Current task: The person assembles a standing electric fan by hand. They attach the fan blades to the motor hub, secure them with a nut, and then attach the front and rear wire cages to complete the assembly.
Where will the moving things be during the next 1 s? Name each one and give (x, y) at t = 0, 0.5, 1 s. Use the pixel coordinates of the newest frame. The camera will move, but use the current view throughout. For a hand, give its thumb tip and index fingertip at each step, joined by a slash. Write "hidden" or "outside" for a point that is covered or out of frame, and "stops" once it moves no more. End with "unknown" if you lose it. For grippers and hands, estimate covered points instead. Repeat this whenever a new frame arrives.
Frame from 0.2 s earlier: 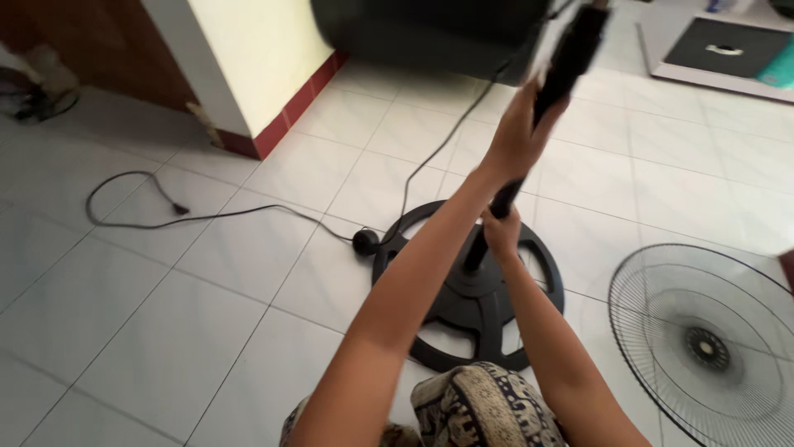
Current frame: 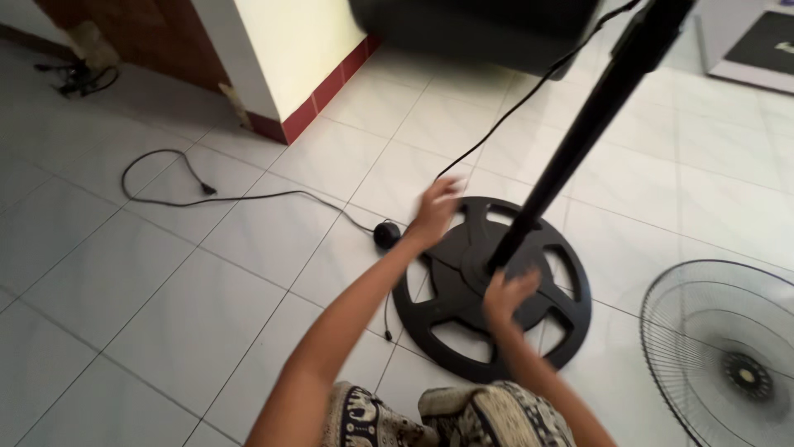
black power cord with round attachment: (386, 235) (376, 229) (361, 196)
left hand: (454, 196)/(458, 182) (357, 255)/(357, 236) (344, 234)/(318, 168)
right hand: (495, 268)/(520, 259) (395, 248)/(395, 235) (373, 184)/(383, 190)

